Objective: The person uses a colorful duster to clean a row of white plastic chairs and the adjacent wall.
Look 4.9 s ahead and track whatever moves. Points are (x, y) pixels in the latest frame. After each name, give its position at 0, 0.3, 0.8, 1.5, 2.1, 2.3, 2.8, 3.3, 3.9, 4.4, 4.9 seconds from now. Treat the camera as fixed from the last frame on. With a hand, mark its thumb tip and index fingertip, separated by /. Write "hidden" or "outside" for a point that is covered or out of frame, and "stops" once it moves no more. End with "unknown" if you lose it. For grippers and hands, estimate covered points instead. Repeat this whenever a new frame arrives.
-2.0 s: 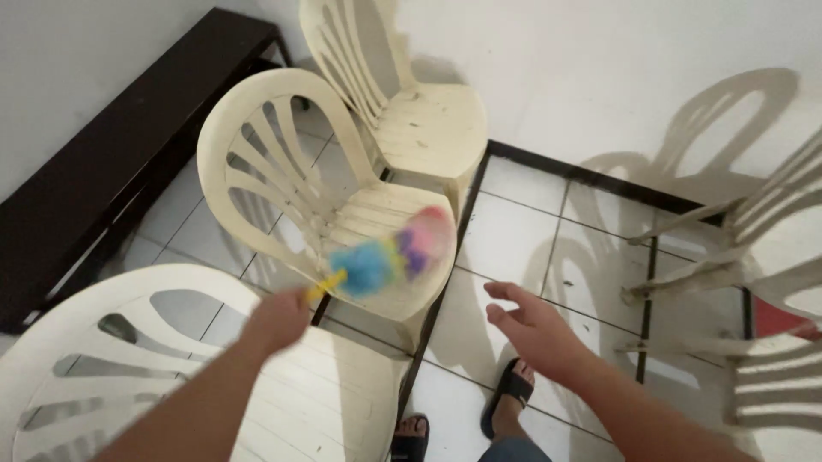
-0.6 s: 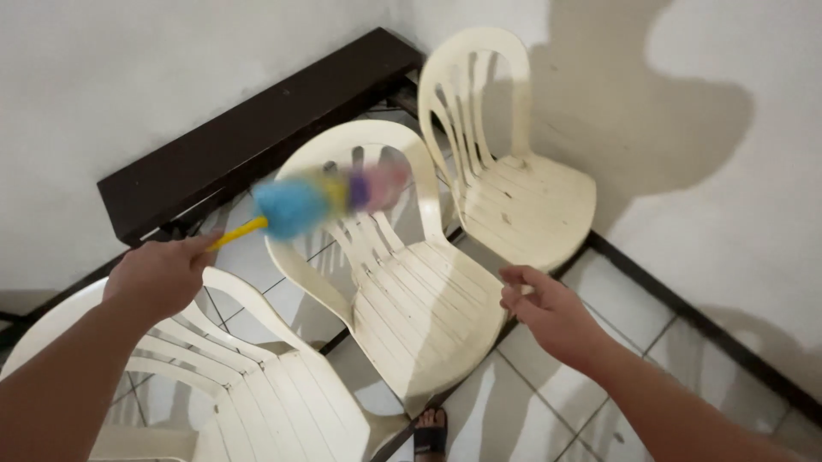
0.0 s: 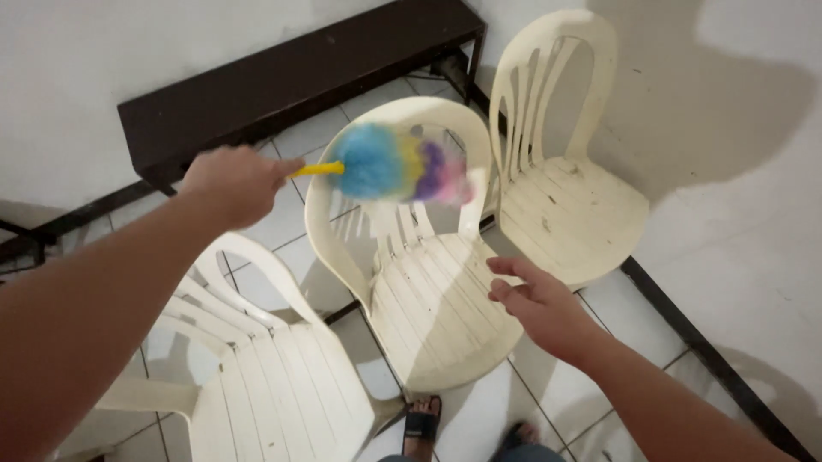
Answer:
multicolored duster with yellow handle: (392, 167) (331, 245) (311, 257) (387, 326) (419, 287) (347, 283) (438, 251) (458, 251) (396, 233) (391, 224) (372, 188)
left hand: (271, 185)/(295, 172) (250, 202)/(277, 200) (231, 338)/(239, 324) (329, 424)/(330, 410) (360, 364)/(356, 350) (355, 370)/(351, 366) (390, 339)/(386, 328) (384, 325)/(384, 311) (365, 315)/(363, 302) (349, 295)/(347, 293) (302, 237)/(302, 232)
right hand: (498, 285)/(492, 264) (501, 283)/(497, 269) (493, 283)/(485, 273) (487, 274)/(481, 269) (484, 277)/(476, 273) (510, 272)/(501, 268) (529, 278)/(520, 270) (544, 282)/(536, 273) (551, 298)/(542, 296) (520, 286)/(510, 282) (495, 225)/(485, 227)

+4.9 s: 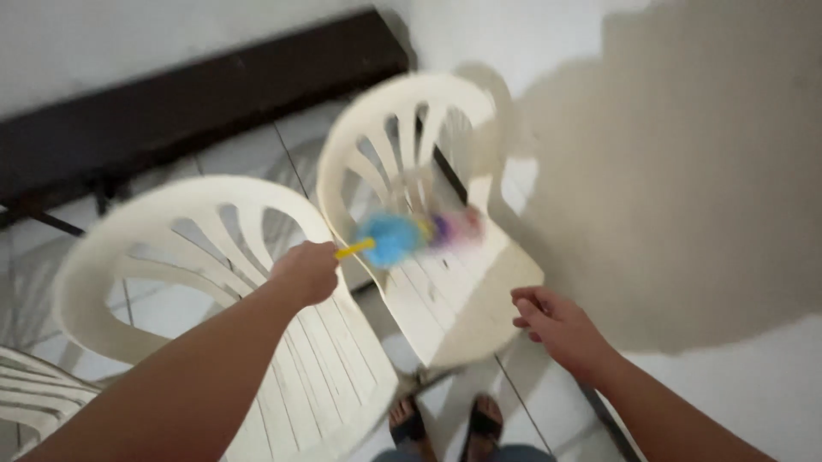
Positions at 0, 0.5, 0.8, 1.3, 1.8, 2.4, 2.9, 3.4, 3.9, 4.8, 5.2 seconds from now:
multicolored duster with yellow handle: (411, 235) (428, 175) (468, 68) (518, 23) (455, 18) (485, 44) outside (527, 22) (544, 118) (568, 206) (558, 229)
joined row of three white plastic chairs: (250, 295) (250, 295) (250, 295) (250, 295) (250, 295) (413, 186) (408, 194) (438, 212) (444, 246) (416, 337) (400, 347)
left hand: (338, 269)/(338, 263) (331, 152)/(341, 148) (346, 93)/(362, 83) (376, 24)/(395, 17) (424, 109)/(412, 112) (433, 94)/(429, 90) (447, 65)/(439, 50) (445, 81)/(436, 63) (454, 161)/(437, 163) (474, 217)/(471, 220) (458, 242)/(450, 250)
right hand: (522, 301)/(512, 297) (567, 217)/(553, 218) (576, 178)/(562, 182) (534, 143)/(526, 143) (561, 56)/(550, 41) (552, 40)/outside (540, 58)/(529, 18) (589, 74)/(589, 38) (689, 126)/(705, 97) (660, 246)/(663, 260) (641, 293)/(622, 297)

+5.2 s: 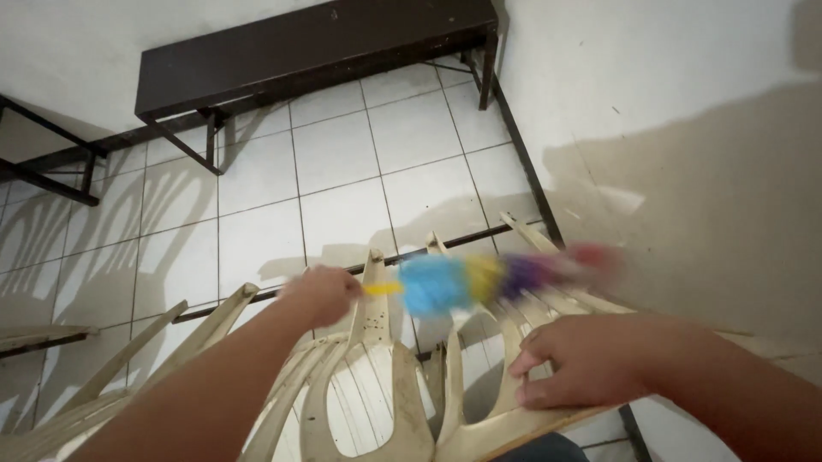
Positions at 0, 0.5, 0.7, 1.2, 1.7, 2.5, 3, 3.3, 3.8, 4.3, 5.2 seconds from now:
multicolored duster with yellow handle: (485, 278) (498, 290) (401, 231) (398, 244) (363, 277) (415, 235) (435, 251) (454, 241) (363, 238) (253, 265) (324, 254)
joined row of three white plastic chairs: (349, 379) (347, 372) (348, 373) (353, 373) (346, 369) (415, 330) (461, 338) (469, 294) (458, 289) (492, 314) (491, 327)
left hand: (372, 300)/(370, 303) (368, 291)/(372, 297) (356, 261)/(350, 269) (350, 281)/(345, 284) (284, 313)/(277, 317) (313, 320)/(313, 330) (362, 334)/(354, 348) (362, 326)/(350, 328) (321, 278)/(313, 277) (187, 277)/(182, 265) (182, 333)/(177, 326)
right hand: (520, 402)/(522, 383) (521, 400)/(525, 382) (525, 402)/(524, 384) (536, 392)/(539, 378) (568, 359)/(560, 358) (643, 292)/(648, 276) (461, 328)/(428, 308) (501, 334)/(422, 325) (501, 359)/(444, 335) (511, 357)/(505, 319) (437, 374)/(468, 325)

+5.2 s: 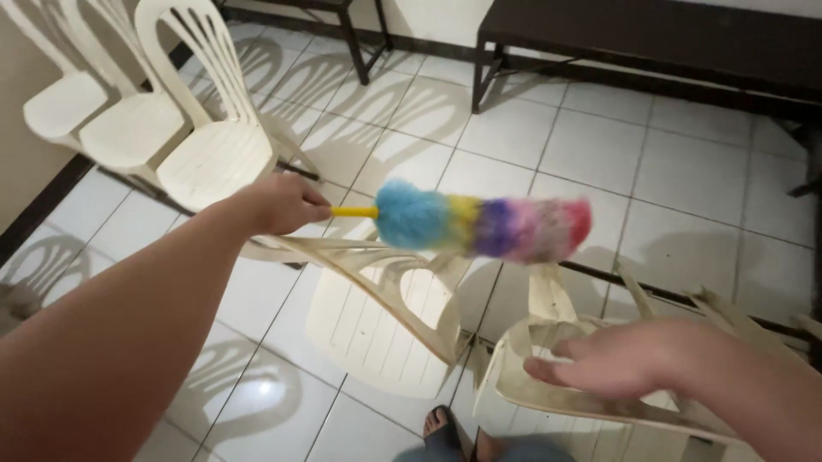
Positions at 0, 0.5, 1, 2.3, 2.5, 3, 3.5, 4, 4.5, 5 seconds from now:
multicolored duster with yellow handle: (462, 222) (455, 215) (463, 259) (402, 257) (346, 211) (343, 215) (357, 234) (438, 175) (462, 93) (426, 162)
joined row of three white plastic chairs: (578, 372) (585, 371) (574, 315) (570, 326) (566, 327) (562, 339) (564, 331) (643, 280) (741, 163) (703, 167)
left hand: (330, 218)/(325, 210) (354, 217)/(354, 208) (345, 230)/(354, 231) (310, 245)/(304, 252) (296, 248)/(290, 247) (292, 261)/(289, 261) (292, 281)/(286, 289) (351, 227)/(344, 229) (440, 210)/(429, 225) (447, 239)/(450, 259)
right hand: (529, 378)/(563, 357) (377, 310)/(388, 253) (384, 299)/(391, 267) (368, 279)/(401, 281) (370, 276)/(404, 281) (376, 296)/(402, 293) (426, 337)/(401, 296) (536, 169)/(553, 162) (619, 68)/(626, 28) (608, 69)/(606, 34)

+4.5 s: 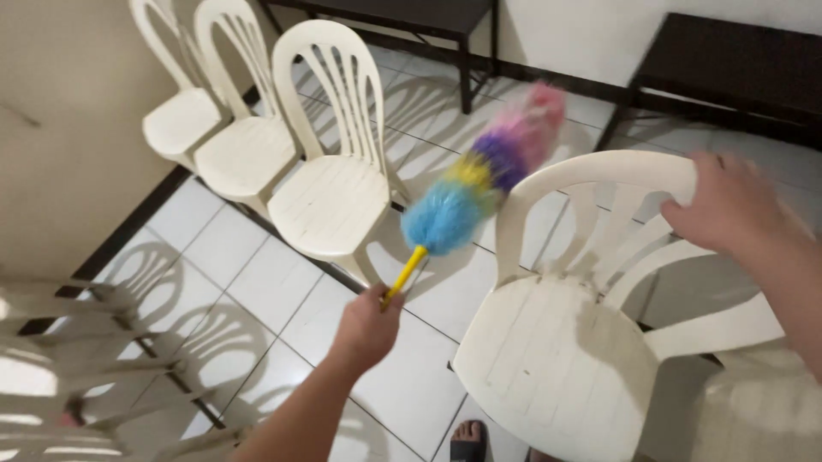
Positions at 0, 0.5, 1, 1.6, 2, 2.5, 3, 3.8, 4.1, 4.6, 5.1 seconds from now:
multicolored duster with yellow handle: (473, 184) (413, 239) (366, 245) (384, 238) (344, 235) (374, 233) (360, 223) (356, 167) (362, 129) (340, 167) (331, 232)
joined row of three white plastic chairs: (764, 379) (738, 343) (651, 283) stops
left hand: (401, 296)/(392, 300) (396, 327)/(397, 342) (358, 342)/(368, 340) (364, 290)/(353, 280) (310, 273)/(311, 274) (313, 262)/(318, 262) (285, 261)/(292, 260) (307, 201)/(309, 201) (307, 151)/(316, 158) (296, 168)/(304, 174) (264, 228)/(270, 227)
right hand: (670, 209)/(698, 165) (676, 188)/(690, 149) (598, 236)/(600, 177) (513, 257)/(509, 222) (459, 237)/(454, 212) (445, 224)/(445, 205) (457, 206)/(460, 189) (419, 196)/(429, 184) (405, 198)/(418, 192) (410, 202)/(429, 194) (424, 182)/(456, 159)

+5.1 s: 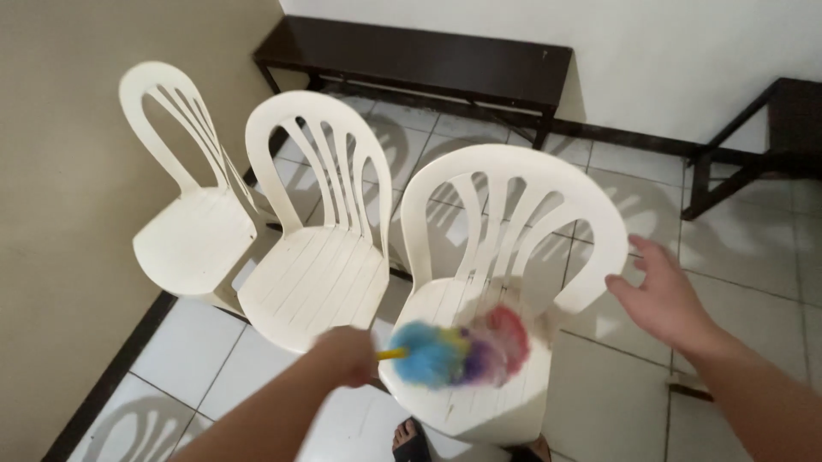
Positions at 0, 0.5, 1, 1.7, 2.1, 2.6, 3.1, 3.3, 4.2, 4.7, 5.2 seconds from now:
multicolored duster with yellow handle: (450, 353) (460, 368) (490, 341) (380, 298) (342, 286) (314, 294) (260, 277) (250, 288) (199, 267) (194, 272) (147, 274)
left hand: (356, 370)/(358, 361) (348, 387)/(345, 386) (374, 365)/(370, 363) (293, 352)/(292, 352) (292, 371)/(292, 367) (256, 364)/(265, 351) (217, 360)/(218, 351) (176, 372)/(190, 355) (156, 350)/(159, 346) (123, 349)/(128, 341) (9, 300)/(30, 289)
right hand: (610, 277)/(637, 236) (600, 295)/(605, 269) (577, 298)/(580, 276) (517, 338)/(512, 317) (484, 321)/(481, 298) (427, 299)/(433, 280) (404, 302)/(412, 284) (395, 305)/(403, 291) (302, 316)/(319, 301) (306, 322)/(324, 307) (339, 233)/(350, 196)

